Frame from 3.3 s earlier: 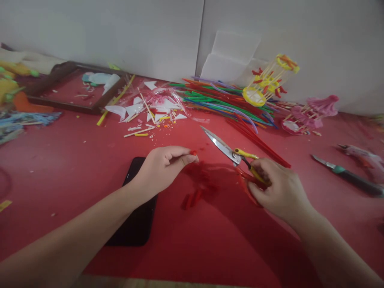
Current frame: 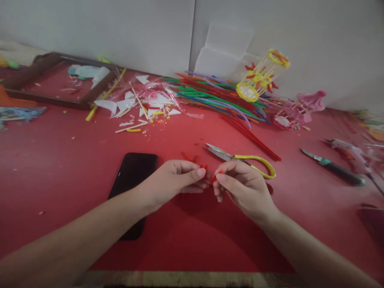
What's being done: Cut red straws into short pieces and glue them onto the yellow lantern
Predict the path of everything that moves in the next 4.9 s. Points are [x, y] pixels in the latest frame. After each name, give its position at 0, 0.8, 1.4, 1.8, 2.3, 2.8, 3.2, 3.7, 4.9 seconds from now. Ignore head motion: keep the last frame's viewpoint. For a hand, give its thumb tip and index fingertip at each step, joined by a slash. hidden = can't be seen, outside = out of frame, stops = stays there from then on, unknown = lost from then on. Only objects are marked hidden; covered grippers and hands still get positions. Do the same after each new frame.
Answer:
scissors with yellow and red handles: [239, 158] [239, 158] [239, 158] [239, 158] [239, 158] [239, 158] [240, 162] [239, 160] [228, 169]
small bunch of short red straw pieces: [204, 168] [206, 177] [208, 178] [208, 178] [208, 180] [208, 177] [184, 144] [181, 144] [187, 150]
left hand: [211, 171]/[208, 179] [216, 184]/[212, 193] [217, 186]/[212, 195] [216, 184]/[214, 195] [215, 187]/[219, 194] [215, 183]/[213, 192] [181, 147]/[182, 147] [183, 148]/[182, 153] [186, 154]/[190, 160]
right hand: [217, 175]/[218, 177] [212, 180]/[214, 179] [212, 186]/[211, 172] [208, 190]/[205, 171] [207, 190]/[201, 176] [208, 190]/[203, 170] [256, 177]/[251, 168] [238, 171]/[253, 164] [223, 180]/[245, 176]

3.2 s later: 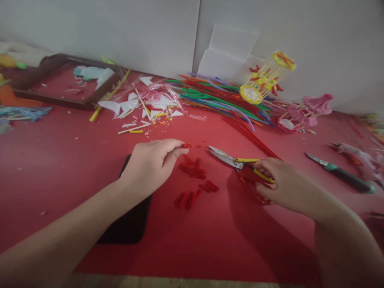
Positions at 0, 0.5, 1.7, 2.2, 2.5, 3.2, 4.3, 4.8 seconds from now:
scissors with yellow and red handles: [243, 166] [242, 164] [231, 173] [232, 174] [238, 163] [244, 157] stops
small bunch of short red straw pieces: [187, 146] [184, 146] [190, 153] [189, 153] [189, 153] [192, 156] [198, 162] [203, 170]
short red straw piece: [212, 186] [212, 186] [212, 186] [212, 186] [212, 186] hidden [218, 181] [224, 183]
left hand: [184, 150]/[184, 149] [186, 150]/[184, 156] [189, 156]/[192, 163] [190, 157]/[191, 164] [189, 156]/[190, 163] [197, 158]/[199, 169] [204, 168]/[204, 176] [211, 175]/[209, 183]
right hand: [260, 181]/[254, 171] [241, 174]/[257, 168] [225, 184]/[248, 181] [225, 187]/[251, 184] [230, 174]/[252, 174] [213, 188]/[213, 186] [222, 183]/[216, 177] [221, 187]/[224, 174]

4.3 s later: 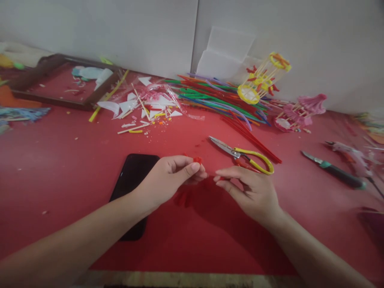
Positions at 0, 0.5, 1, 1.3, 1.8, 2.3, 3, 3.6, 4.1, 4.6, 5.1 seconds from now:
small bunch of short red straw pieces: [197, 161] [202, 168] [202, 168] [204, 170] [206, 176] [209, 183] [210, 186] [208, 187] [207, 183] [207, 172] [211, 176]
short red straw piece: [216, 179] [222, 181] [219, 183] [213, 188] [211, 187] hidden hidden hidden hidden hidden hidden
left hand: [203, 166]/[203, 174] [210, 172]/[208, 181] [210, 173]/[208, 182] [211, 174]/[207, 182] [213, 181]/[211, 190] [217, 191]/[215, 198] [219, 193]/[214, 205] [219, 196]/[218, 205] [220, 192]/[213, 204] [212, 180]/[216, 188] [215, 185]/[216, 200]
right hand: [220, 180]/[214, 175] [220, 185]/[222, 171] [221, 182]/[229, 179] [217, 190]/[223, 183] [214, 190]/[216, 190] [213, 187]/[215, 187] [214, 190]/[210, 185] [217, 190]/[211, 189] [209, 200]/[209, 183] [209, 186]/[215, 189] [213, 188]/[222, 185]

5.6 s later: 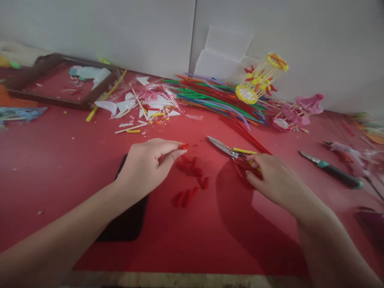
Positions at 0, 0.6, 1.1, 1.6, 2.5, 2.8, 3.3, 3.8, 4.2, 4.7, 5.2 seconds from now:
scissors with yellow and red handles: [239, 156] [233, 160] [221, 172] [221, 171] [236, 158] stops
small bunch of short red straw pieces: [184, 147] [183, 148] [183, 150] [183, 150] [185, 153] [195, 168] [189, 155] [202, 169] [207, 179] [209, 185] [208, 181]
short red straw piece: [205, 183] [205, 183] [205, 183] [205, 183] [205, 183] [205, 183] [209, 183] [215, 182] [212, 185] [214, 188] [213, 184]
left hand: [181, 151]/[182, 152] [181, 153]/[180, 160] [178, 153]/[182, 159] [178, 153]/[181, 161] [185, 155]/[185, 158] [184, 166]/[198, 166] [195, 159]/[198, 166] [209, 175]/[209, 183] [213, 185]/[207, 201] [210, 191]/[211, 203] [207, 185]/[206, 195]
right hand: [248, 171]/[246, 164] [230, 176]/[250, 176] [218, 187]/[242, 185] [223, 182]/[243, 186] [237, 168]/[252, 168] [244, 174]/[239, 169] [205, 191]/[206, 175] [208, 191]/[217, 176] [205, 194]/[215, 180] [207, 191]/[213, 183] [213, 188]/[212, 183]

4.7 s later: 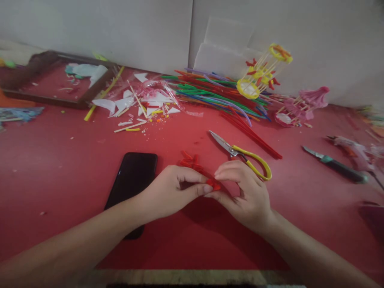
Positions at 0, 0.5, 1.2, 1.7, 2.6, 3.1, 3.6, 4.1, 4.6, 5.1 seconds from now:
scissors with yellow and red handles: [238, 154] [238, 154] [238, 154] [238, 157] [228, 169] [229, 169] [229, 170] [230, 168] [240, 153] [237, 150]
small bunch of short red straw pieces: [211, 183] [209, 179] [210, 180] [188, 151] [188, 151] [187, 155] [188, 156] [189, 155] [188, 152] [192, 156]
left hand: [212, 188]/[213, 201] [209, 183]/[208, 193] [207, 184]/[210, 195] [178, 149]/[187, 149] [182, 153]/[181, 165] [177, 159]/[189, 165] [181, 160]/[187, 169] [183, 158]/[190, 162] [189, 155]/[190, 160] [196, 160]/[199, 165]
right hand: [209, 189]/[215, 181] [215, 186]/[214, 181] [221, 181]/[214, 178] [254, 175]/[257, 174] [220, 180]/[238, 172] [220, 182]/[238, 169] [221, 181]/[236, 170] [224, 176]/[240, 178] [243, 163]/[252, 160] [209, 173]/[200, 167]

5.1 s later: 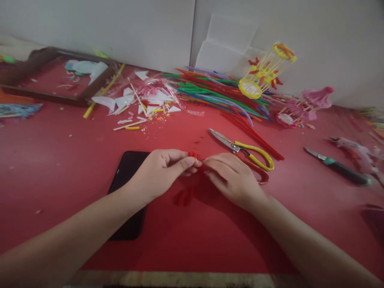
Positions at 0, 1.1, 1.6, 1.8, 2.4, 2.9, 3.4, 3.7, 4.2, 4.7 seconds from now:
small bunch of short red straw pieces: [193, 155] [203, 173] [204, 180] [204, 171] [198, 163] [197, 161] [201, 174] hidden hidden hidden
short red straw piece: hidden [209, 184] [210, 184] [220, 179] [235, 170] [234, 169] hidden hidden hidden hidden
left hand: [196, 160]/[199, 165] [211, 179]/[209, 188] [213, 186]/[210, 196] [209, 176]/[209, 185] [202, 167]/[206, 173] [200, 165]/[204, 171] [214, 192]/[219, 194] [198, 160]/[204, 168] [201, 195]/[202, 178] [194, 182]/[197, 177]
right hand: [209, 173]/[201, 167] [217, 181]/[215, 186] [215, 183]/[214, 188] [225, 174]/[225, 180] [235, 169]/[240, 172] [223, 171]/[223, 162] [207, 193]/[198, 181] [219, 188]/[213, 179] [217, 195]/[212, 179] [220, 188]/[211, 183]

